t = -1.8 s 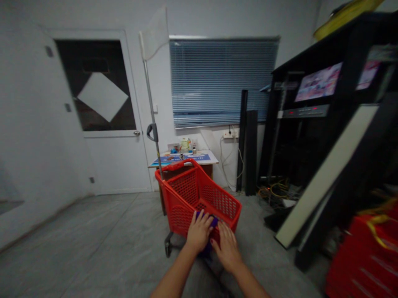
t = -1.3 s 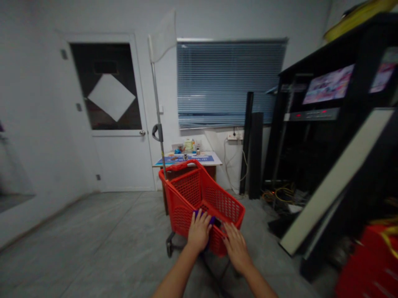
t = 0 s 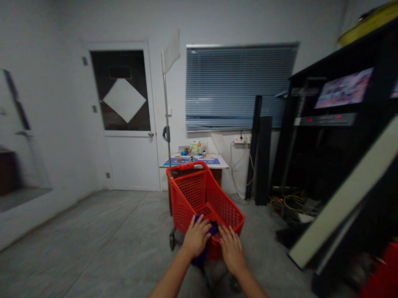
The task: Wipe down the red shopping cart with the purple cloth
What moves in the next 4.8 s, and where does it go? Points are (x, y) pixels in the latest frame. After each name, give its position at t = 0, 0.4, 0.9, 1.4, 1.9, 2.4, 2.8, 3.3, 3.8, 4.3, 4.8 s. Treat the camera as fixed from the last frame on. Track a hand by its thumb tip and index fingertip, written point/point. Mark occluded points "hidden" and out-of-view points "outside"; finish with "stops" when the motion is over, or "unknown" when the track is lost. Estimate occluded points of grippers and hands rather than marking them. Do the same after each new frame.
red shopping cart: (203, 204) (201, 205) (200, 205) (200, 204) (199, 203) (195, 204) (193, 204) (195, 205) stops
purple cloth: (201, 238) (197, 238) (195, 229) (190, 228) (190, 231) (180, 234) (177, 233) (169, 237) (171, 236) stops
left hand: (210, 234)/(213, 225) (205, 237)/(209, 227) (202, 238)/(207, 229) (199, 234)/(203, 226) (200, 236)/(204, 230) (188, 234)/(192, 229) (188, 234)/(192, 229) (183, 233)/(186, 228) (184, 234)/(187, 225) (187, 232)/(189, 225) (189, 233)/(191, 226)
right hand: (222, 239)/(219, 227) (214, 238)/(212, 228) (213, 235)/(213, 225) (214, 233)/(213, 226) (213, 234)/(213, 226) (212, 232)/(209, 226) (207, 231)/(206, 228) (201, 237)/(199, 226) stops

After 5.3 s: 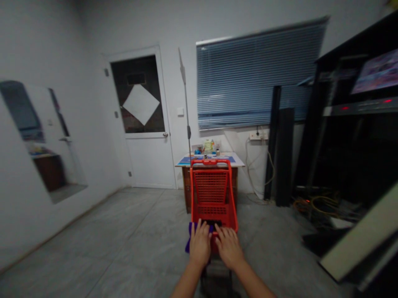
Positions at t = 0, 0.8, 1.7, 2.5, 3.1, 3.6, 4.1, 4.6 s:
purple cloth: (192, 234) (200, 241) (204, 244) (203, 251) (198, 245) (196, 247) (199, 253) (199, 252)
left hand: (207, 233)/(210, 226) (204, 234)/(207, 226) (209, 236)/(212, 227) (206, 237)/(209, 228) (201, 236)/(204, 228) (197, 235)/(202, 227) (203, 235)/(206, 228) (201, 233)/(205, 226)
right hand: (217, 237)/(216, 225) (220, 238)/(220, 226) (218, 239)/(221, 228) (214, 244)/(215, 229) (214, 243)/(214, 228) (216, 232)/(215, 227) (212, 234)/(211, 223) (212, 235)/(211, 223)

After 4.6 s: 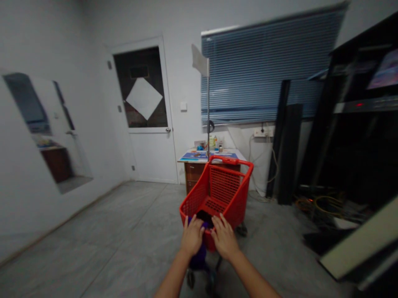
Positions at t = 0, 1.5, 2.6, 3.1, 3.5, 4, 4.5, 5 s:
red shopping cart: (217, 200) (224, 204) (229, 208) (233, 209) (234, 209) (235, 210) (237, 212) (245, 217)
purple cloth: (199, 246) (191, 239) (193, 239) (194, 239) (199, 240) (199, 240) (204, 238) (206, 244)
left hand: (202, 228)/(206, 221) (196, 226)/(199, 219) (194, 224)/(197, 216) (195, 224)/(198, 216) (200, 223)/(203, 215) (199, 224)/(203, 216) (207, 221)/(209, 215) (208, 223)/(210, 217)

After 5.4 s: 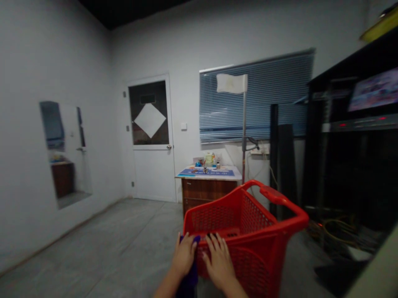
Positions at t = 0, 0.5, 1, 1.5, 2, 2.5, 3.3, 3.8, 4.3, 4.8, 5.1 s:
purple cloth: (190, 264) (191, 267) (190, 268) (190, 266) (196, 263) (204, 260) (195, 254) (196, 254) (196, 255) (204, 257) (199, 254)
left hand: (194, 242)/(197, 235) (194, 247)/(198, 239) (194, 244)/(198, 238) (195, 244)/(200, 237) (200, 244)/(205, 236) (210, 245)/(213, 235) (207, 245)/(211, 235) (207, 246)/(210, 235) (204, 246)/(208, 234) (208, 246)/(213, 235) (210, 245)/(214, 234)
right hand: (204, 252)/(206, 236) (204, 256)/(209, 238) (206, 255)/(209, 239) (207, 255)/(209, 238) (214, 250)/(218, 233) (218, 252)/(222, 236) (217, 253)/(221, 236) (217, 252)/(221, 236) (217, 253)/(221, 236) (224, 251)/(225, 232) (230, 249)/(233, 233)

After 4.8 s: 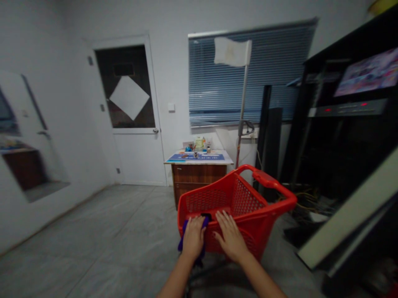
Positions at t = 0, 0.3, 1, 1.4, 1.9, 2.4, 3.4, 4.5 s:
purple cloth: (196, 238) (191, 236) (191, 231) (187, 228) (192, 229) (196, 229) (199, 232) (191, 229)
left hand: (200, 228)/(205, 217) (202, 227)/(206, 217) (204, 222)/(206, 213) (200, 222)/(202, 213) (203, 222)/(205, 213) (206, 222)/(208, 212) (205, 223)/(207, 213) (201, 222)/(203, 214)
right hand: (215, 232)/(216, 214) (221, 229)/(223, 214) (212, 225)/(217, 211) (211, 226)/(215, 212) (211, 226)/(215, 213) (211, 226)/(216, 212) (212, 227)/(216, 213) (228, 214)/(227, 213)

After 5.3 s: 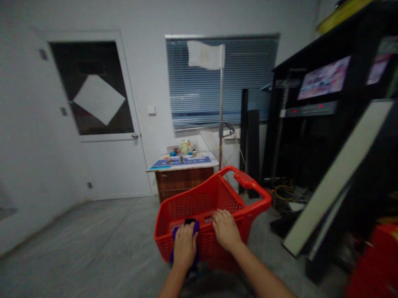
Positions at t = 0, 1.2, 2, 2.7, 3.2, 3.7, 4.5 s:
purple cloth: (187, 243) (187, 246) (195, 242) (199, 239) (197, 237) (198, 234) (206, 240)
left hand: (193, 232)/(194, 223) (193, 232)/(196, 221) (198, 230)/(201, 217) (204, 226)/(206, 214) (204, 225)/(205, 213) (205, 225)/(207, 213) (209, 224)/(211, 213)

